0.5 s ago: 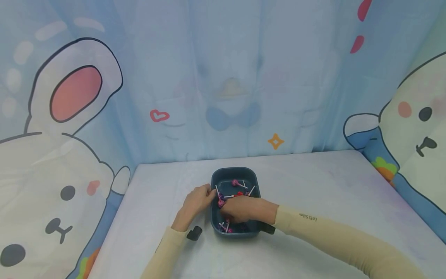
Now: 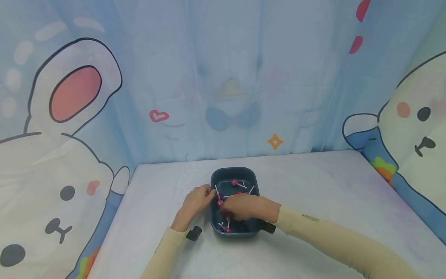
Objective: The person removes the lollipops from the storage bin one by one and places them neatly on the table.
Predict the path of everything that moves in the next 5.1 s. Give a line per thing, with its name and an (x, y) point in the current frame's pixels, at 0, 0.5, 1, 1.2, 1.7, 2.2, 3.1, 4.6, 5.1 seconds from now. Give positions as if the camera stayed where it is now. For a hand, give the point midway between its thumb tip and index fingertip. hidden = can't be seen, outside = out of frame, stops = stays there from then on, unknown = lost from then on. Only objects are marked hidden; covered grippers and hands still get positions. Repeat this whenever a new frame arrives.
pink lollipop: (228, 219) (231, 207) (237, 198) (241, 194) (254, 183) (269, 177) (280, 182) hidden hidden
right hand: (240, 215) (242, 205) (248, 198) (253, 194) (265, 184) (279, 179) (290, 184) (283, 173) (272, 172)

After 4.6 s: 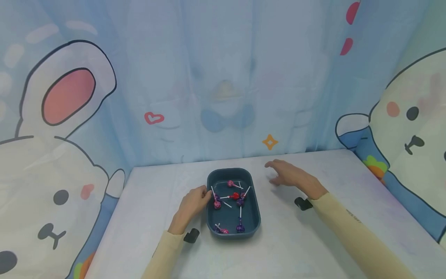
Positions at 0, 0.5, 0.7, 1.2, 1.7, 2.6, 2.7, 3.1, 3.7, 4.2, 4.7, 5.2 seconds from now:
pink lollipop: (230, 184) (230, 184) (230, 184) (230, 184) (230, 184) (230, 184) (229, 184) (227, 183) (225, 182) (226, 177) (232, 174) (240, 172)
right hand: (279, 173) (267, 172) (261, 172) (248, 174) (241, 179) (243, 184) (243, 183) (242, 182) (238, 180) (239, 178) (244, 176) (252, 174)

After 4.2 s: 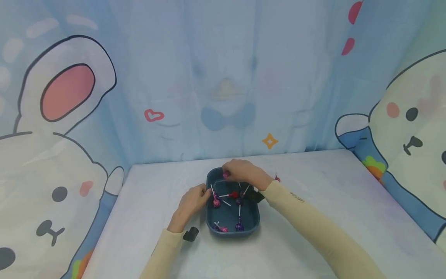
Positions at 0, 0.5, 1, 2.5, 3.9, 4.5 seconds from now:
pink lollipop: (226, 175) (232, 173) (239, 171) (271, 168) (275, 185) (275, 185)
right hand: (238, 177) (244, 175) (251, 173) (281, 171) (285, 186) (284, 180)

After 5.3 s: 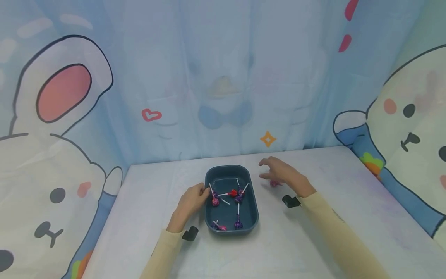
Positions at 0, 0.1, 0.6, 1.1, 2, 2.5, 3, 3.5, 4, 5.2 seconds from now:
red lollipop: (233, 193) (233, 193) (233, 193) (233, 193) (233, 193) (232, 193) (232, 193) (231, 188) (239, 180) (284, 177)
right hand: (271, 170) (269, 170) (256, 170) (245, 177) (244, 191) (246, 192) (245, 193) (244, 188) (252, 181) (293, 179)

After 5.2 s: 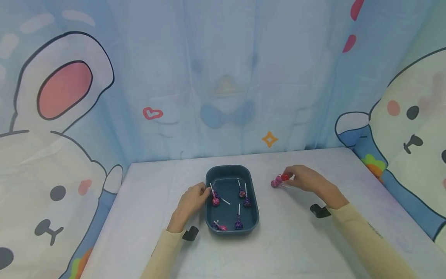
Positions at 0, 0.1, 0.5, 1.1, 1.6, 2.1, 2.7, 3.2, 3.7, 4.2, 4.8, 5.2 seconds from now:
red lollipop: (285, 177) (288, 178) (293, 183) stops
right hand: (294, 179) (297, 180) (302, 183) (302, 183) (300, 178) (287, 173) (263, 170) (246, 173) (236, 179) (228, 188) (227, 193) (227, 193)

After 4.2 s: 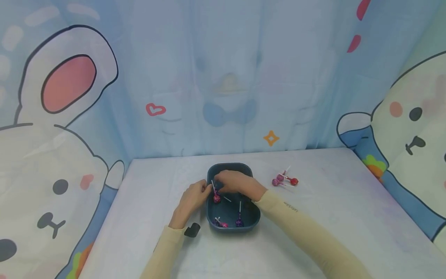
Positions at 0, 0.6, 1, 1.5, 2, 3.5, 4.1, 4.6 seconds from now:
purple lollipop: (217, 192) (217, 192) (217, 192) (219, 186) (226, 181) (260, 176) (263, 187) (263, 187)
right hand: (229, 186) (229, 191) (228, 191) (231, 187) (238, 182) (270, 178) (273, 188) (274, 188)

